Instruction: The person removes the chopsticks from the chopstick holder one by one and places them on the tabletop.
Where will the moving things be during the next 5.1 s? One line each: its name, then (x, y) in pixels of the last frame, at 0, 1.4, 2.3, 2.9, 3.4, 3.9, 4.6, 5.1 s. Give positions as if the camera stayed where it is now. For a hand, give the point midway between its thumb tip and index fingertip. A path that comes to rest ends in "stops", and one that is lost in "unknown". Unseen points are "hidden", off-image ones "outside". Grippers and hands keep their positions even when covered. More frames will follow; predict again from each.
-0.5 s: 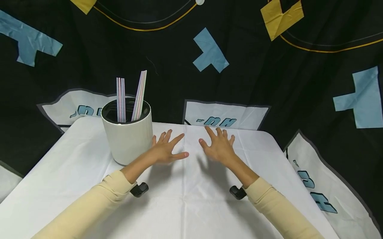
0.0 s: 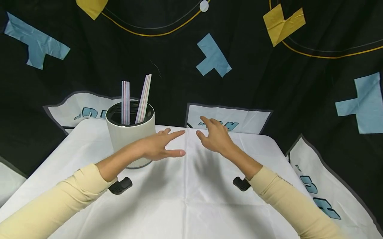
white ribbed chopstick holder: (132, 135) (132, 135) (132, 136) (136, 137) (155, 139) (182, 141) (189, 141) (189, 141)
left hand: (184, 141) (111, 100) (115, 108) (118, 110) (139, 114) (168, 117) (176, 115) (176, 116)
right hand: (200, 124) (154, 106) (152, 112) (156, 113) (174, 115) (202, 119) (210, 120) (211, 119)

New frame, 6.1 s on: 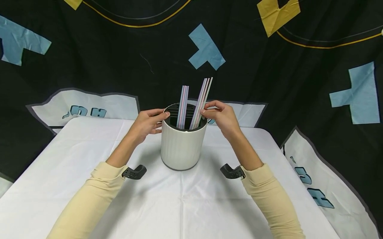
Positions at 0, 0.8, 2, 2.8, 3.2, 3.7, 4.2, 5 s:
pale green chopstick: (204, 105) (239, 85) (259, 152) (258, 157) stops
right hand: (203, 110) (241, 81) (257, 144) (257, 152) (258, 152) (259, 152) (259, 149) (231, 117)

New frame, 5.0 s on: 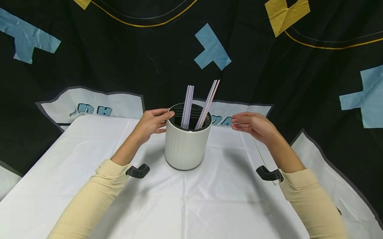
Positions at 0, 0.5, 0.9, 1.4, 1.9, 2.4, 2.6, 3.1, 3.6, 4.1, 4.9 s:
pink chopstick: (209, 106) (209, 106) (210, 105) (212, 101) (225, 88) (248, 90) (254, 103) (265, 135) (262, 152) (260, 158) (260, 161)
right hand: (236, 117) (217, 106) (210, 108) (212, 103) (228, 81) (253, 81) (258, 93) (266, 126) (262, 144) (259, 149) (259, 151)

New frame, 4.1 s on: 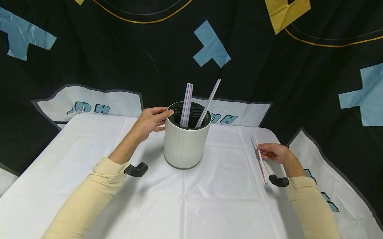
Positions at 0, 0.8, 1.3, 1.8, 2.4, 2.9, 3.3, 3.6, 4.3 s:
right hand: (259, 147) (258, 150) (257, 149) (257, 150) (250, 137) (228, 116) (219, 108) (215, 106) (209, 106)

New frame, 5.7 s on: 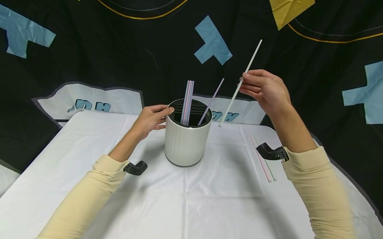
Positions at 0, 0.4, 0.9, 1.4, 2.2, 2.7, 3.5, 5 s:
pale green chopstick: (241, 83) (249, 103) (251, 126) (259, 144) (258, 155) (257, 157) (256, 158) (254, 160)
right hand: (246, 74) (252, 92) (252, 116) (258, 134) (254, 143) (254, 145) (253, 146) (250, 128)

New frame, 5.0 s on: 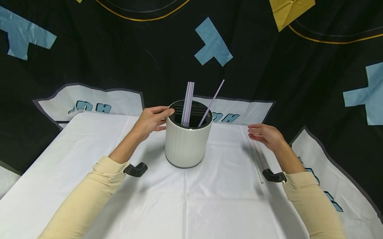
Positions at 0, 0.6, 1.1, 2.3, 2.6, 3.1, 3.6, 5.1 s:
lavender chopstick: (211, 104) (211, 104) (211, 104) (246, 85) (251, 99) (254, 132) (254, 149) (253, 157)
right hand: (250, 129) (217, 104) (211, 106) (252, 72) (255, 86) (253, 119) (251, 136) (250, 145)

